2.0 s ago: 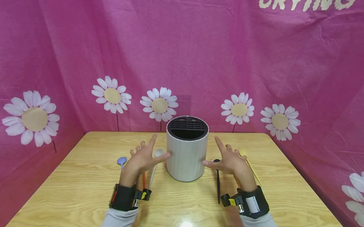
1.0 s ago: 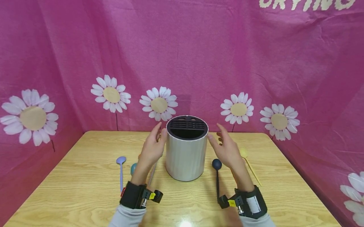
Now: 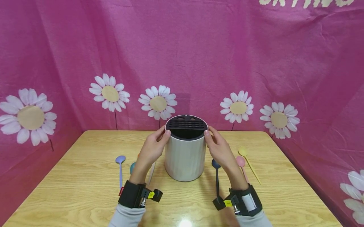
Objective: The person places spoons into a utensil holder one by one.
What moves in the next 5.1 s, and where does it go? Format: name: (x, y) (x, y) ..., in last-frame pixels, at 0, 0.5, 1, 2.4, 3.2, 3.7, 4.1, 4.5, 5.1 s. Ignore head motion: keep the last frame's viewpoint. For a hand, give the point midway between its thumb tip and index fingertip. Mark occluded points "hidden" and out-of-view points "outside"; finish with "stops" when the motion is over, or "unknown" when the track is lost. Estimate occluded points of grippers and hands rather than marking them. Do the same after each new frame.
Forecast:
yellow long-handled spoon: (249, 163) (249, 163) (249, 163) (249, 163) (249, 163) (249, 163) (249, 163) (249, 163) (244, 156)
right hand: (206, 128) (207, 128) (207, 130) (207, 131) (234, 128) (243, 139) (246, 146) (250, 157) (248, 163)

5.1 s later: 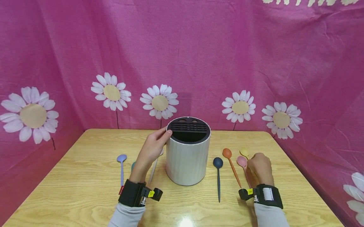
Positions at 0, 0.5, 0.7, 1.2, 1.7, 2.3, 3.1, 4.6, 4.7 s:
yellow long-handled spoon: (246, 156) (246, 156) (246, 157) (247, 154) (248, 148) (251, 144) (246, 142) (244, 117) (244, 117)
right hand: (249, 163) (250, 163) (250, 163) (251, 161) (252, 153) (253, 147) (247, 142) (241, 121) (240, 120)

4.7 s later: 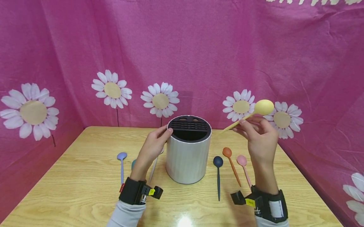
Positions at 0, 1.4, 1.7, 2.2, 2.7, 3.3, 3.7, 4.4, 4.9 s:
yellow long-handled spoon: (248, 117) (226, 119) (223, 120) (218, 121) (215, 123) (212, 124) (212, 124) (208, 125) (206, 126)
right hand: (241, 120) (222, 122) (219, 123) (214, 124) (212, 127) (210, 129) (208, 129) (206, 132) (205, 133)

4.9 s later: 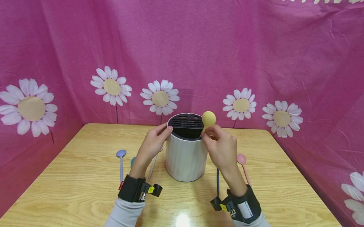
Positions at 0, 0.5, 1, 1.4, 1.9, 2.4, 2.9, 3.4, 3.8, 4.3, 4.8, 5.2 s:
yellow long-handled spoon: (206, 125) (204, 126) (204, 125) (203, 127) (184, 135) stops
right hand: (205, 131) (204, 132) (204, 132) (204, 132) (204, 132) (204, 132) (209, 127) (218, 122) (229, 121) (239, 130) (242, 144) (241, 156)

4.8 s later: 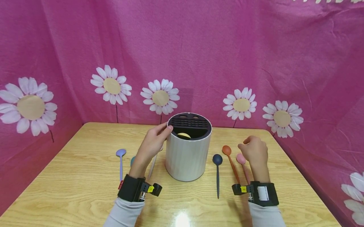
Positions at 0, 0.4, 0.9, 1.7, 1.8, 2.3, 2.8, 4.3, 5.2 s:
pink long-handled spoon: (245, 170) (245, 170) (245, 170) (240, 160) (240, 160) (239, 160) (239, 160) (241, 155) (239, 146)
right hand: (242, 143) (241, 156) (240, 163) (241, 165) (241, 165) (241, 164) (241, 164) (239, 148) (239, 138)

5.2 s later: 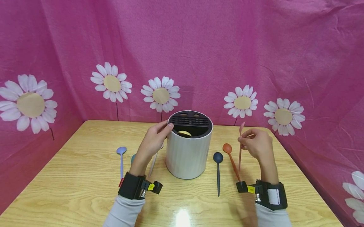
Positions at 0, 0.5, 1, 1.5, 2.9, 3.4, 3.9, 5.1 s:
pink long-handled spoon: (241, 144) (243, 137) (247, 129) (251, 122) (242, 117) (230, 119) (222, 122) (211, 124)
right hand: (240, 136) (244, 130) (248, 123) (252, 117) (244, 114) (232, 116) (224, 118) (210, 125)

